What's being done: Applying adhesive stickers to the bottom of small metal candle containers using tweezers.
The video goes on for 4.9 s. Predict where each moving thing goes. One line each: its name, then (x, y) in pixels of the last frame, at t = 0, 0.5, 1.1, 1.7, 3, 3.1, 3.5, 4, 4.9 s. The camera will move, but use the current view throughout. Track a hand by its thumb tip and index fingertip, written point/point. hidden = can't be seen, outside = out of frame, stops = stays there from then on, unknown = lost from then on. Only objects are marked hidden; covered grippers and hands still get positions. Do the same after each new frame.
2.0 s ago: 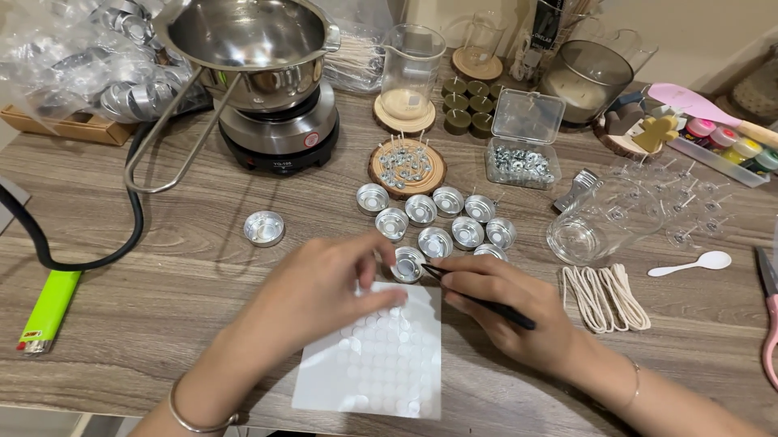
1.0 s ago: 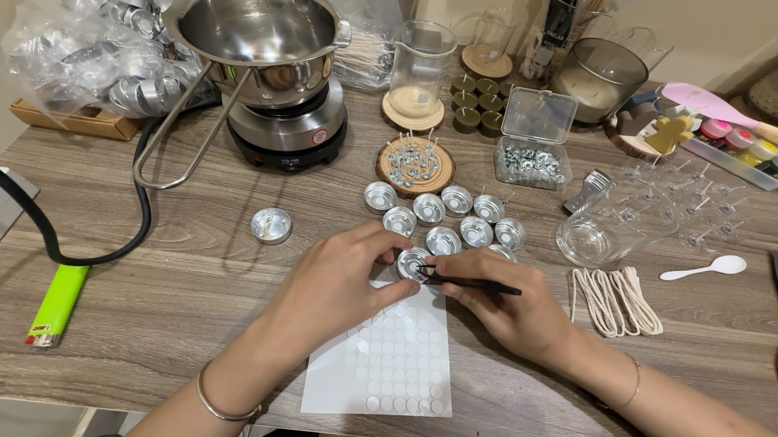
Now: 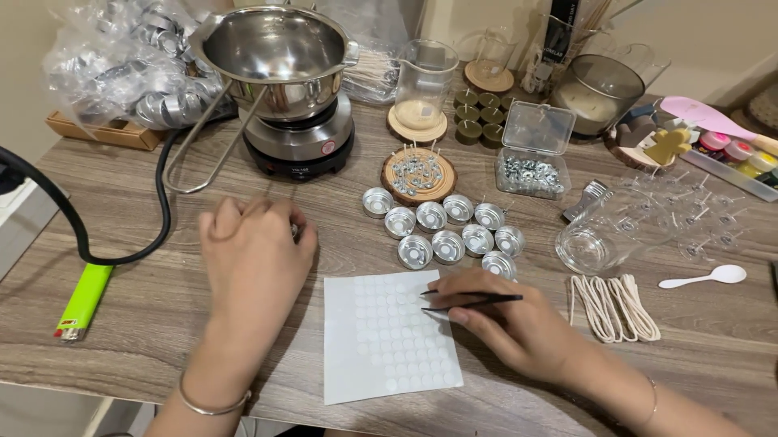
black tweezers: (474, 299) (477, 293) (461, 323) (482, 320) (559, 296) (556, 303) (506, 314) (497, 318) (529, 273)
white sheet of round stickers: (390, 336) (390, 336) (394, 352) (402, 354) stops
small aluminum tealight cup: (292, 228) (373, 260) (374, 255) (369, 255) (450, 276) (453, 278) (446, 279) (447, 281) (436, 262)
left hand: (308, 226)/(292, 220) (390, 277)/(388, 252) (415, 337)/(410, 292) (385, 260)/(362, 231) (441, 302)/(432, 286) (447, 299)/(437, 267) (451, 308)/(438, 244) (448, 303)/(436, 245) (441, 289)/(432, 234)
right hand: (456, 317)/(444, 297) (455, 310)/(448, 285) (446, 338)/(435, 313) (452, 326)/(451, 305) (521, 282)/(528, 264) (522, 296)/(526, 276) (480, 319)/(477, 295) (473, 326)/(465, 298) (503, 286)/(501, 262)

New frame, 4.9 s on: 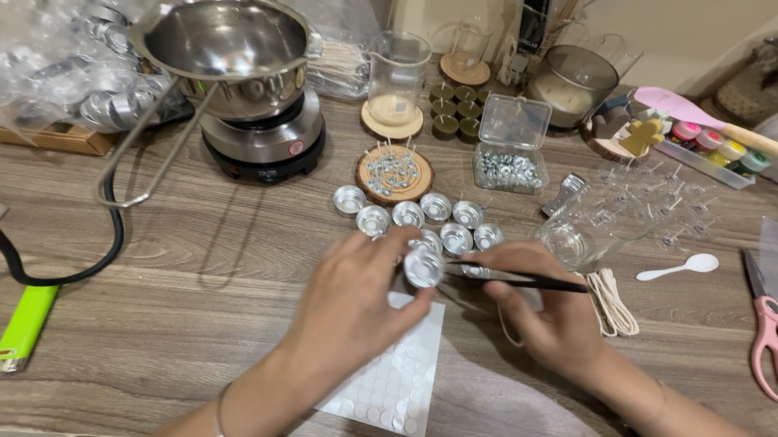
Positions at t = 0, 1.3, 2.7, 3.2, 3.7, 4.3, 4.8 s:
black tweezers: (517, 277) (465, 329) hidden hidden (466, 280) (472, 288) (464, 287)
white sheet of round stickers: (389, 370) (391, 372) (358, 309) stops
steel melting pot with wire handle: (229, 52) (229, 52) (229, 52) (182, 192) (207, 227) (210, 81) (250, 53)
small aluminum tealight cup: (422, 266) (353, 235) stops
left hand: (427, 295)/(417, 238) (415, 371)/(409, 275) outside (88, 68)/(137, 86) (139, 108)/(165, 80) (15, 113)/outside (129, 78)/(92, 109)
right hand: (491, 290)/(488, 265) (447, 343)/(434, 319) unknown

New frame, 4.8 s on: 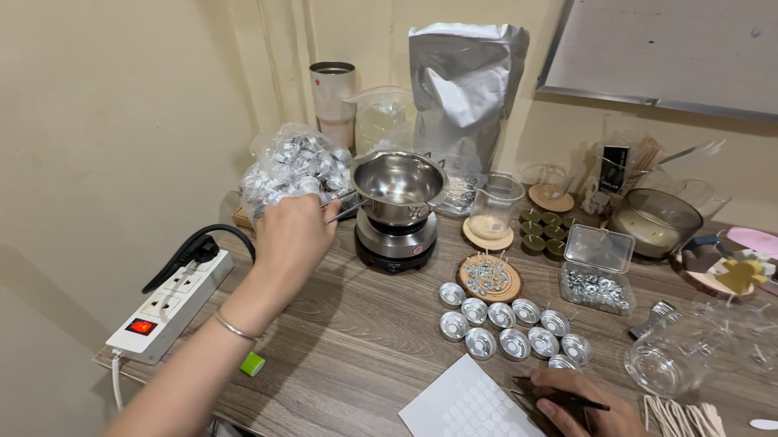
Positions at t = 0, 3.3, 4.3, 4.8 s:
bunch of aluminum tealight cups: hidden hidden (306, 166) (295, 124)
clear plastic bag of tealight cups: (295, 170) (292, 188) (293, 186) (292, 176)
left hand: (340, 205)/(315, 220) (317, 150)/(303, 170) (306, 183)/(310, 163) (320, 127)/(315, 115)

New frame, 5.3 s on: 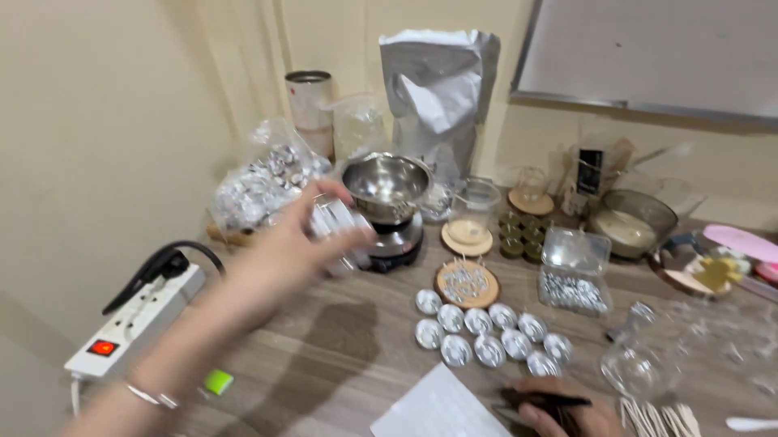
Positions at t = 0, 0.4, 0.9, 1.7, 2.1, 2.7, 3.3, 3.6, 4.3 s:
black tweezers: (547, 398) (529, 408) (537, 407) (555, 415) (560, 415) (562, 408) (500, 407) (507, 409) (438, 436)
small aluminum tealight cup: hidden hidden hidden hidden hidden (387, 351) (412, 350) (404, 377) (408, 395)
bunch of aluminum tealight cups: (339, 226) (358, 285) (349, 289) (334, 278) (334, 276) (328, 283) stops
left hand: (365, 235)/(352, 207) (384, 303)/(371, 268) (368, 314)/(346, 262) (394, 301)/(378, 278) (393, 319)/(391, 300) (397, 383)/(392, 366) (405, 383)/(405, 360) (403, 406)/(398, 384) (407, 433)/(402, 373)
right hand: (523, 408)/(520, 384) (524, 427)/(516, 398) (528, 422)/(517, 394) (539, 430)/(531, 399) (542, 429)/(535, 396) (541, 424)/(528, 404) (485, 420)/(476, 400) (491, 425)/(483, 399) (446, 434)/(417, 398)

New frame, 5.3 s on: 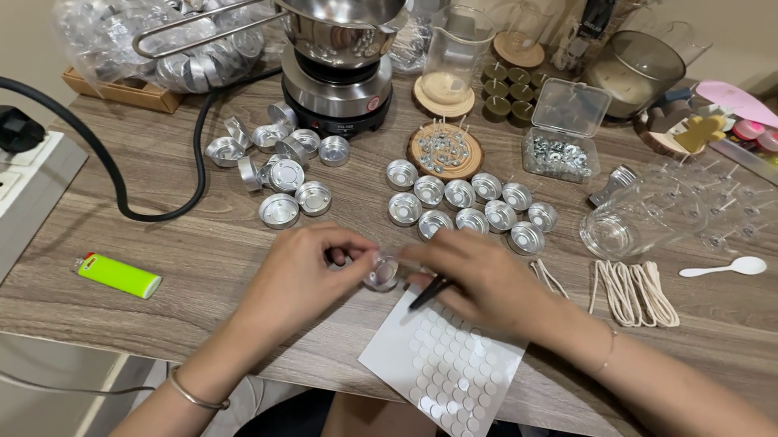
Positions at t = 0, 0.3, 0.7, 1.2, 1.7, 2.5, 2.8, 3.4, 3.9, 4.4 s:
black tweezers: (428, 293) (535, 242) (505, 273) (484, 288) (486, 279) (494, 283) (483, 292) (508, 287) (455, 294) (436, 288)
white sheet of round stickers: (444, 361) (444, 361) (439, 331) (423, 305) (423, 328) (427, 328) (426, 327) (422, 332) (429, 334) (429, 334)
small aluminum tealight cup: (381, 272) (360, 242) (360, 242) (360, 242) (360, 242) (360, 242) (360, 242) (360, 242) (383, 253) (385, 259)
left hand: (372, 265)/(372, 253) (421, 313)/(416, 287) (419, 333)/(416, 290) (418, 320)/(409, 280) (421, 322)/(409, 275) (419, 322)/(411, 282) (419, 322)/(414, 287) (420, 323)/(412, 268) (391, 277)/(369, 210) (390, 282)/(366, 198)
right hand: (429, 281)/(412, 262) (518, 240)/(491, 254) (474, 289)/(468, 260) (450, 299)/(450, 271) (453, 293)/(457, 266) (456, 292)/(465, 277) (450, 305)/(455, 282) (467, 286)/(475, 270) (423, 294)/(421, 266) (405, 298)/(404, 273)

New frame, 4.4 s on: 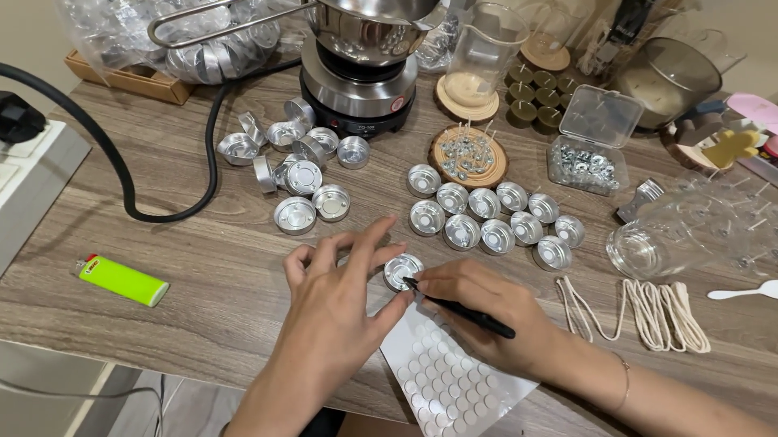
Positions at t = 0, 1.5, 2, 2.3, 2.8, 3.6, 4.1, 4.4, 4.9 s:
black tweezers: (459, 308) (552, 300) (529, 317) (541, 313) (476, 289) (458, 268) (519, 274) (469, 289) (532, 262)
white sheet of round stickers: (450, 367) (450, 367) (470, 356) (469, 355) (452, 362) stops
small aluminum tealight cup: (402, 272) (394, 200) stops
small aluminum tealight cup: (331, 203) (396, 244) (410, 254) (410, 254) (406, 254) (404, 255) (405, 262) (402, 261) (390, 237)
left hand: (408, 298)/(387, 208) (395, 267)/(386, 253) (480, 345)/(460, 307) (478, 345)/(458, 310) (418, 283)/(382, 220) (410, 278)/(386, 220) (382, 280)/(388, 243) (387, 281)/(383, 266) (380, 254)/(378, 231)
right hand: (426, 317)/(426, 291) (510, 309)/(510, 293) (493, 326)/(501, 305) (505, 316)/(508, 300) (445, 290)/(445, 265) (429, 280)/(431, 258) (467, 284)/(464, 256) (441, 302)/(431, 276) (491, 270)/(479, 238)

